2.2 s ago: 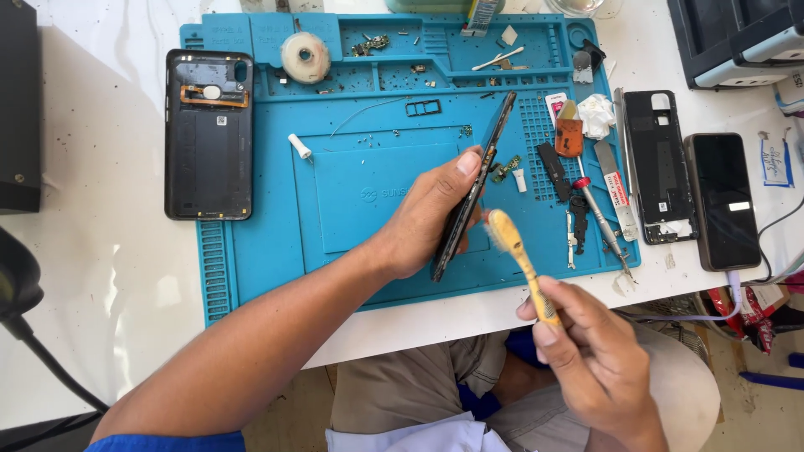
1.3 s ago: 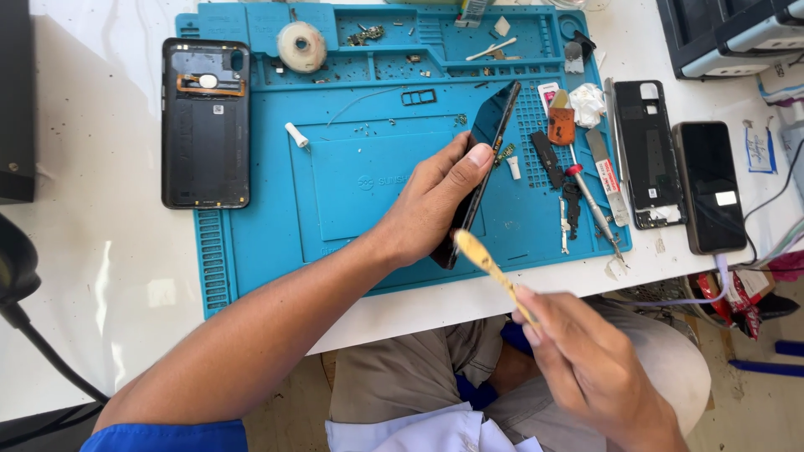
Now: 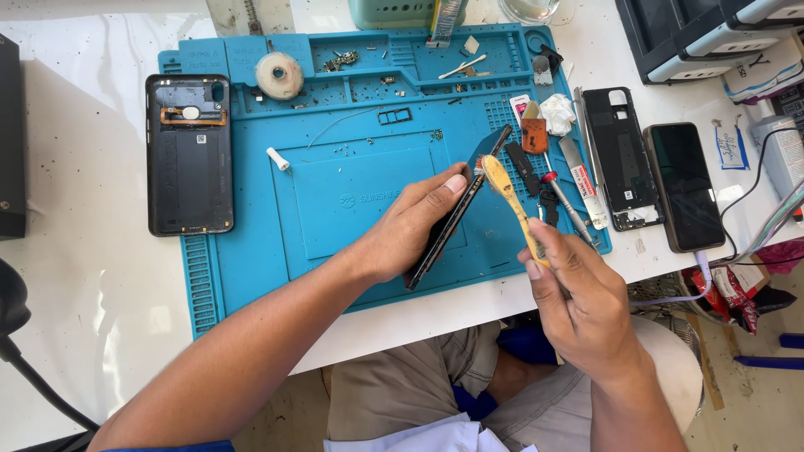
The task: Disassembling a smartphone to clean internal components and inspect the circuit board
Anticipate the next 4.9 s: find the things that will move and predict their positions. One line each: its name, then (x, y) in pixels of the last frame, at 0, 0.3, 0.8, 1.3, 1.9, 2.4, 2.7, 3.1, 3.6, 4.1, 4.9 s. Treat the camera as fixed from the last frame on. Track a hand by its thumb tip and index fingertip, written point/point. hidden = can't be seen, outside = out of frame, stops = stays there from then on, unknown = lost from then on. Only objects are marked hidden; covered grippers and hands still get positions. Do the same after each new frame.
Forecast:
opened smartphone with exposed battery: (459, 208) (457, 208) (439, 191) (447, 204) (445, 230) (443, 231) (444, 232) (446, 233) (449, 234) (464, 251) (451, 207)
yellow toothbrush: (526, 229) (533, 215) (562, 207) (546, 240) (554, 256) (532, 273) (533, 274) (557, 243) (549, 257) (582, 241) (550, 279)
left hand: (458, 177)/(471, 162) (456, 175)/(469, 172) (450, 204)/(476, 184) (467, 190)/(468, 176) (464, 202)/(470, 198) (462, 208)/(468, 195) (464, 209)/(466, 195) (466, 209)/(468, 196) (469, 212)/(469, 194) (485, 245)/(498, 214) (452, 190)/(459, 158)
right hand: (536, 267)/(538, 222) (541, 256)/(546, 210) (558, 262)/(571, 212) (547, 290)/(553, 238) (557, 292)/(567, 244) (544, 305)/(543, 254) (549, 307)/(548, 261) (560, 291)/(565, 241) (554, 300)/(554, 250) (588, 290)/(592, 234) (557, 327)/(563, 275)

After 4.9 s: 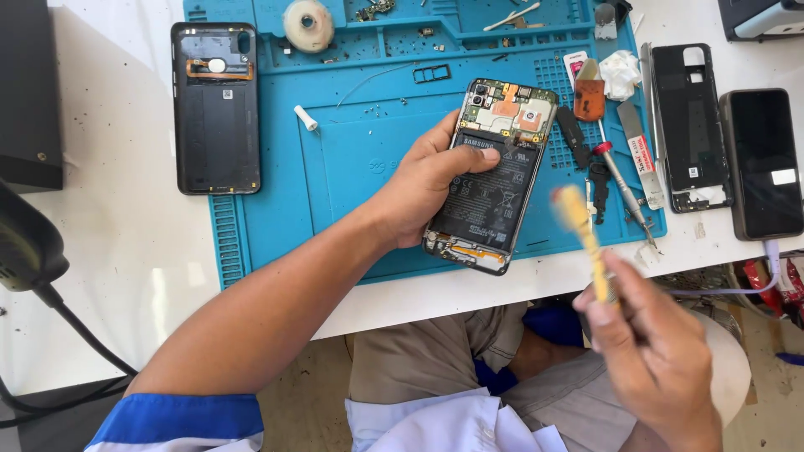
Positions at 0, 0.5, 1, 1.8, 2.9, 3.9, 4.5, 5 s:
opened smartphone with exposed battery: (490, 177) (453, 122) (440, 124) (437, 120) (428, 121) (428, 123) (441, 130) (443, 131)
yellow toothbrush: (595, 261) (525, 282) (482, 264) (472, 261) (516, 251) (538, 235) (466, 254) (477, 264)
left hand: (493, 157)/(503, 122) (447, 109)/(436, 75) (439, 108)/(476, 88) (438, 106)/(479, 96) (422, 100)/(468, 90) (409, 96)/(456, 86) (425, 105)/(479, 116) (429, 115)/(479, 120)
right hand: (599, 314)/(612, 258) (527, 325)/(536, 278) (489, 302)/(494, 262) (483, 303)/(484, 261) (516, 294)/(528, 247) (531, 284)/(549, 232) (479, 291)/(486, 248) (491, 304)/(500, 259)

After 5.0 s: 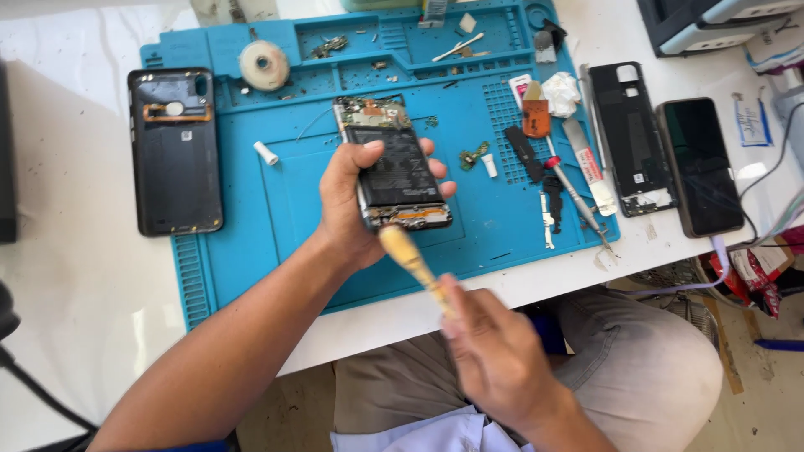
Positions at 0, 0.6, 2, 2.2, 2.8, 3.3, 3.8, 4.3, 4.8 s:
opened smartphone with exposed battery: (393, 163) (397, 169) (394, 167) (394, 166) (398, 169) (399, 169) (407, 175) stops
yellow toothbrush: (435, 289) (457, 282) (492, 275) (476, 288) (418, 290) (506, 280) (465, 264) (536, 265) (481, 259)
left hand: (377, 150)/(427, 150) (382, 157)/(431, 150) (378, 147)/(425, 147) (379, 148)/(432, 152) (382, 151)/(435, 155) (380, 148)/(433, 150) (392, 154)/(451, 170) (388, 150)/(445, 156) (394, 154)/(453, 166)
right hand: (452, 327)/(455, 282) (467, 321)/(475, 274) (491, 316)/(501, 268) (476, 324)/(482, 278) (429, 324)/(431, 279) (513, 311)/(516, 271) (491, 268)/(476, 248) (545, 272)/(533, 253) (498, 259)/(478, 242)

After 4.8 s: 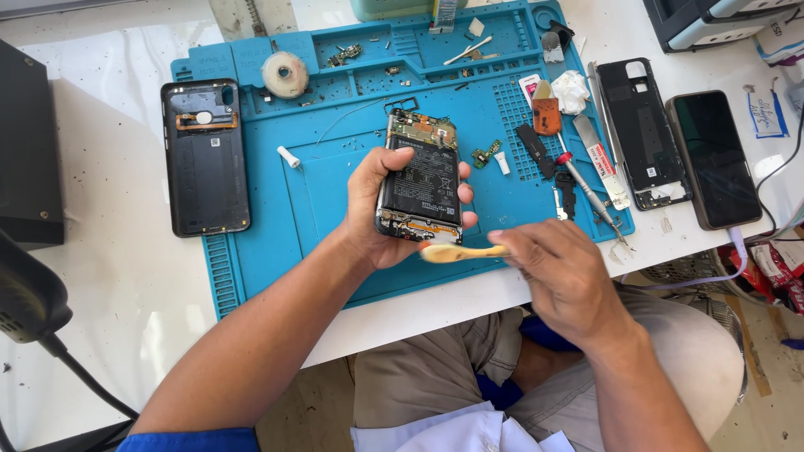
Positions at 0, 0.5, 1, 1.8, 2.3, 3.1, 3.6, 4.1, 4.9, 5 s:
yellow toothbrush: (495, 251) (518, 255) (525, 257) (482, 264) (544, 256) (492, 272) (459, 283) (572, 264) (654, 257) (648, 253)
left hand: (409, 151)/(466, 161) (411, 149)/(469, 163) (415, 154)/(474, 168) (422, 164)/(479, 176) (417, 155)/(479, 171) (423, 164)/(484, 173) (423, 170)/(471, 168) (428, 166)/(462, 159) (436, 163)/(470, 160) (438, 164)/(469, 161)
right hand: (512, 250)/(492, 234) (527, 254)/(505, 239) (539, 254)/(518, 236) (501, 259)/(484, 246) (557, 256)/(542, 237) (508, 268)/(493, 251) (497, 283)/(473, 260) (550, 282)/(552, 243) (566, 270)/(563, 248) (565, 267)/(563, 244)

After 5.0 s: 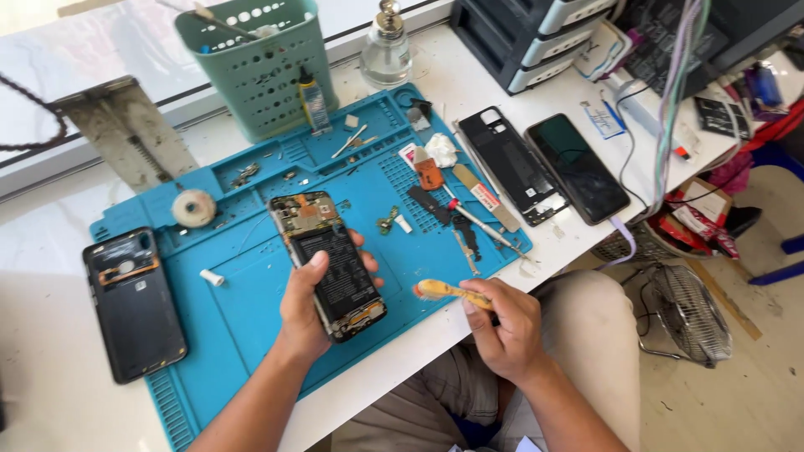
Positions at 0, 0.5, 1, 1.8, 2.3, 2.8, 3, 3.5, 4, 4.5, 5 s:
opened smartphone with exposed battery: (328, 265) (330, 266) (332, 264) (347, 262) (341, 259) (333, 254) (312, 252) (300, 248) (311, 250) (323, 250) (320, 251)
yellow toothbrush: (471, 296) (504, 257) (526, 181) (488, 183) stops
left hand: (322, 258)/(358, 242) (334, 268)/(362, 236) (340, 269)/(364, 237) (352, 291)/(377, 237) (339, 262)/(362, 232) (334, 257)/(351, 225) (316, 259)/(333, 223) (302, 255)/(317, 217) (317, 262)/(329, 217) (326, 267)/(329, 215) (318, 267)/(326, 215)
right hand: (467, 304)/(463, 284) (493, 275)/(486, 258) (529, 205)/(548, 194) (459, 231)/(458, 230) (382, 340)/(384, 289) (375, 327)/(379, 276) (376, 337)/(377, 299) (375, 345)/(381, 315) (374, 340)/(379, 314) (388, 318)/(389, 299) (396, 294)/(392, 294)

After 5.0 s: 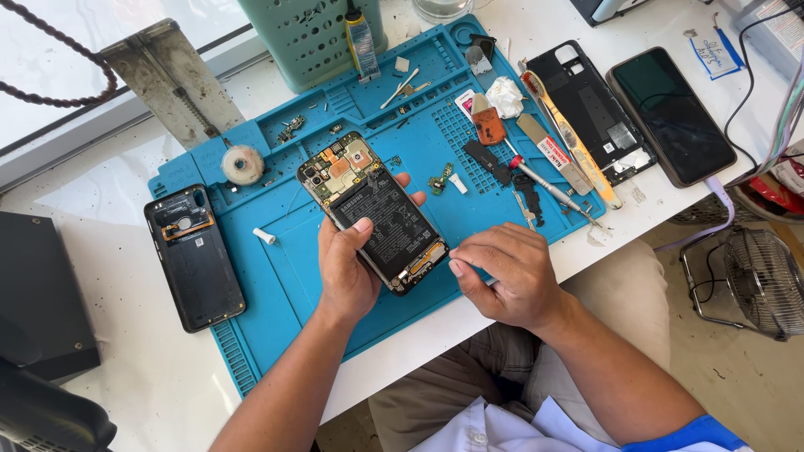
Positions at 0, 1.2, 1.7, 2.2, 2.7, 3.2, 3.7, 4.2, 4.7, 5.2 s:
opened smartphone with exposed battery: (373, 212) (399, 218) (449, 259) (425, 261) (413, 249) stops
small flat black plastic phone part: (487, 163) (487, 163) (487, 163) (487, 163) (481, 152) (470, 175) (463, 225) (461, 224) (458, 221) (453, 220)
left hand: (371, 229)/(379, 173) (414, 259)/(408, 179) (444, 292)/(424, 208) (446, 301)/(439, 212) (431, 294)/(411, 217) (438, 292)/(407, 218) (445, 280)/(420, 216) (442, 274)/(427, 218) stops
right hand: (454, 261)/(449, 260) (415, 293)/(444, 197) (486, 303)/(468, 225) (469, 286)/(465, 207) (490, 165)/(497, 153) (478, 187)/(486, 186) (480, 224)/(478, 228) (476, 216)/(474, 225) (473, 215)/(469, 223) (464, 213)/(470, 224)

